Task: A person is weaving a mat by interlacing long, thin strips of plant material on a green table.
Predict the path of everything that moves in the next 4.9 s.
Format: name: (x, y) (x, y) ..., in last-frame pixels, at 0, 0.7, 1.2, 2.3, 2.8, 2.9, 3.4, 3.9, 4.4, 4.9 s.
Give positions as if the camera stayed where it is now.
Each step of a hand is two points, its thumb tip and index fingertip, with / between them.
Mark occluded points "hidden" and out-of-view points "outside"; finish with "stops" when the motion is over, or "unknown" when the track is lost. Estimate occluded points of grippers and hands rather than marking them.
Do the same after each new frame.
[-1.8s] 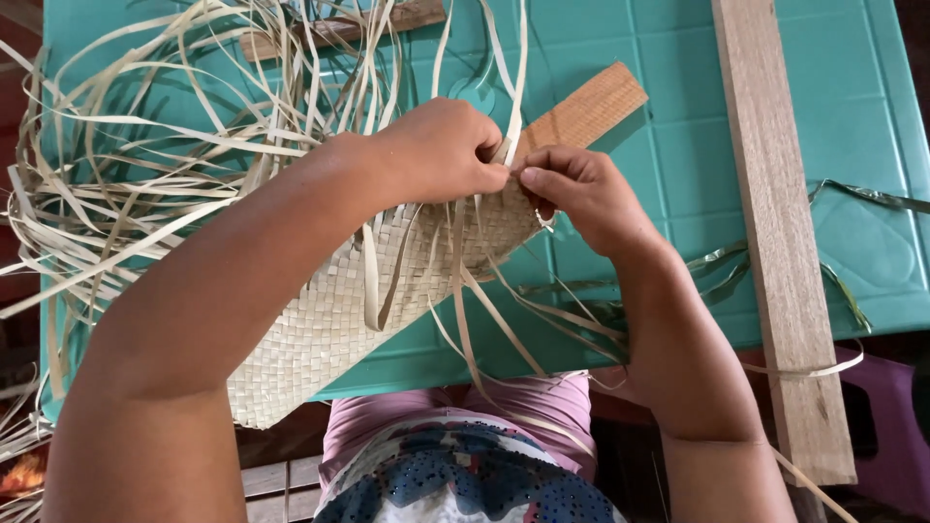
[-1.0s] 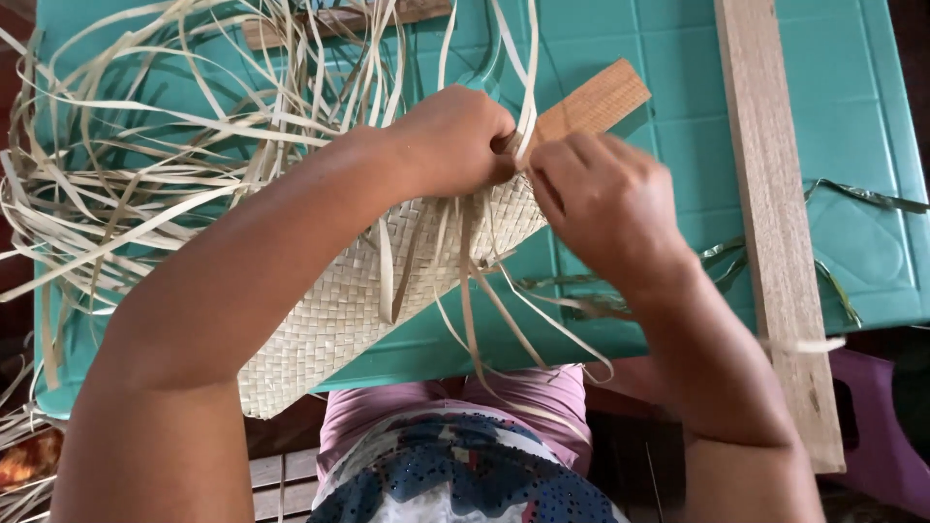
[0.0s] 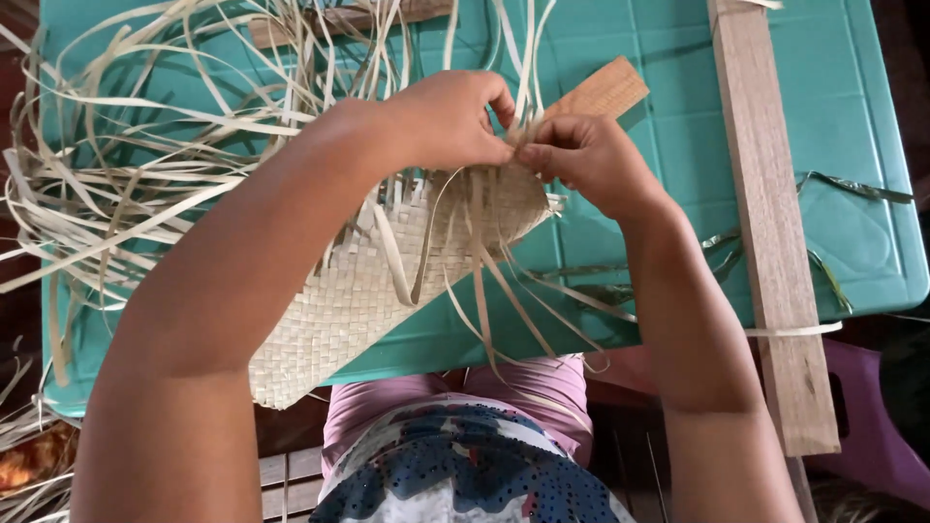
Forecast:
left hand: (509, 160)/(502, 137) (468, 152)/(462, 164) (468, 153)/(453, 158) (497, 146)/(485, 157) (493, 144)/(478, 157) (489, 144)/(483, 161) (492, 148)/(478, 166) (509, 151)/(456, 159) (513, 141)/(502, 163) (496, 152)/(479, 159)
right hand: (520, 153)/(528, 165) (492, 159)/(488, 160) (484, 153)/(490, 164) (510, 145)/(520, 163) (502, 113)/(511, 127) (505, 121)/(524, 126) (516, 180)/(521, 185) (496, 201)/(527, 223) (547, 134)/(563, 158) (539, 59)/(564, 83)

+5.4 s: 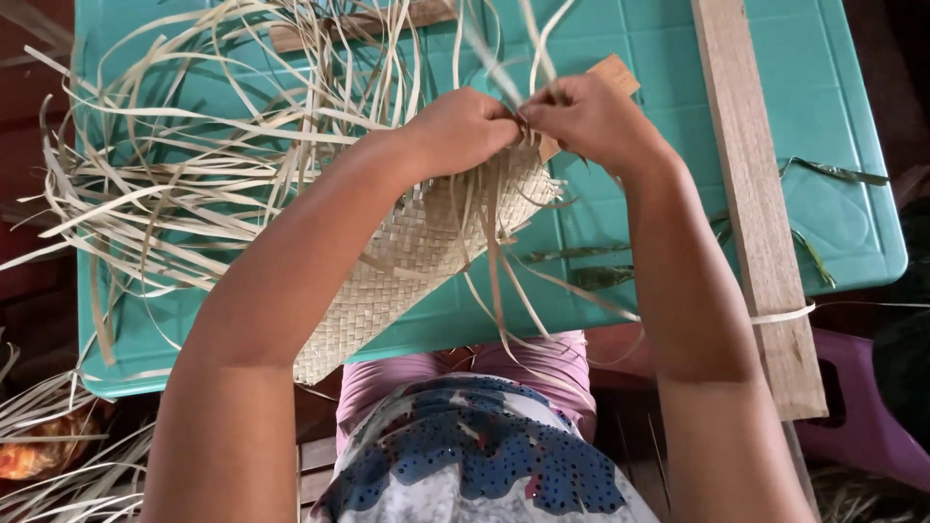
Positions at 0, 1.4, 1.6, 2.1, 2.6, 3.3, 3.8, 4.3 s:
left hand: (512, 134)/(497, 152) (514, 151)/(507, 154) (524, 122)/(513, 132) (566, 115)/(553, 121) (342, 58)/(359, 122) (518, 129)/(503, 134) stops
right hand: (524, 108)/(540, 132) (530, 146)/(535, 144) (530, 144)/(547, 155) (528, 142)/(536, 151) (526, 143)/(534, 131) (541, 135)/(534, 138) (529, 155)/(528, 147) (532, 148)/(534, 143)

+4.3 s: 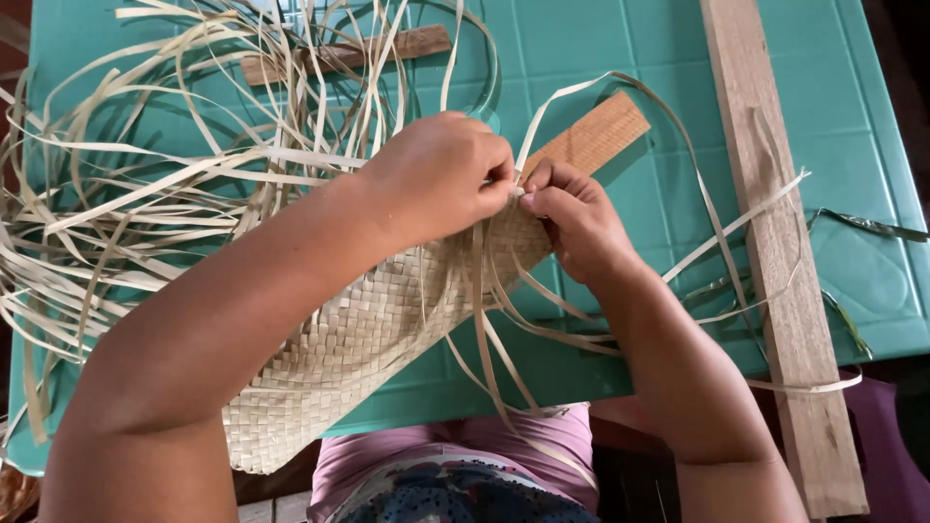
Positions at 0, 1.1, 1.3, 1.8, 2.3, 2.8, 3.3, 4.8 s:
left hand: (506, 176)/(484, 193) (501, 178)/(489, 202) (502, 196)/(482, 202) (503, 189)/(489, 203) (504, 191)/(492, 205) (504, 192)/(494, 205) (498, 181)/(498, 198) (470, 196)/(483, 174)
right hand: (525, 199)/(526, 194) (525, 198)/(519, 200) (521, 195)/(517, 194) (522, 190)/(518, 191) (527, 191)/(525, 189) (526, 195)/(519, 197) (516, 204)/(524, 198) (501, 190)/(520, 202)

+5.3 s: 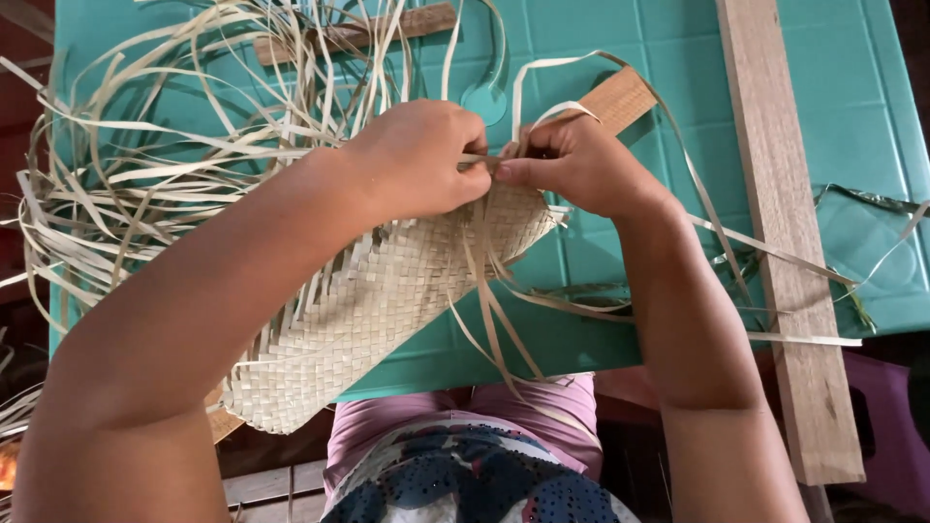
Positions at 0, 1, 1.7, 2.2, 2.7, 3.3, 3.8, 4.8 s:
left hand: (479, 162)/(456, 173) (471, 173)/(459, 181) (465, 174)/(440, 184) (509, 156)/(486, 162) (504, 162)/(500, 167) (501, 164)/(497, 171) (506, 175)/(500, 176) (497, 169)/(517, 165)
right hand: (482, 176)/(529, 185) (494, 174)/(529, 191) (493, 178)/(530, 191) (525, 157)/(529, 178) (523, 137)/(537, 155) (527, 128)/(542, 139) (545, 174)/(534, 174) (543, 159)/(548, 148)

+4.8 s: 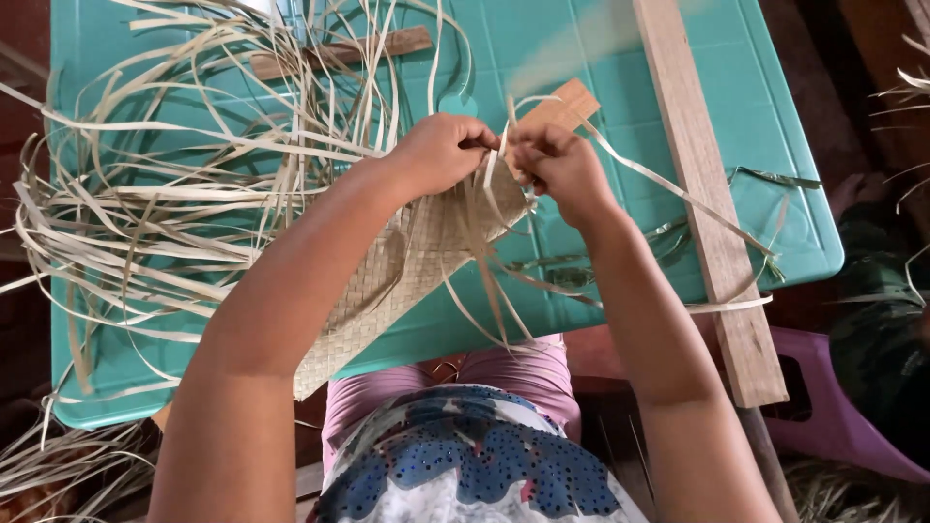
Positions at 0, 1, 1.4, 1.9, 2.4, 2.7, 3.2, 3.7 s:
left hand: (480, 155)/(495, 152) (489, 154)/(500, 150) (491, 148)/(497, 156) (491, 153)/(478, 149) (456, 143)/(461, 149) (417, 204)/(401, 186) (286, 163)/(292, 242) (467, 135)/(480, 141)
right hand: (517, 148)/(519, 141) (516, 131)/(502, 118) (512, 146)/(511, 152) (493, 152)/(495, 138) (491, 148)/(488, 155) (487, 149)/(481, 153) (488, 146)/(482, 150) (499, 136)/(496, 151)

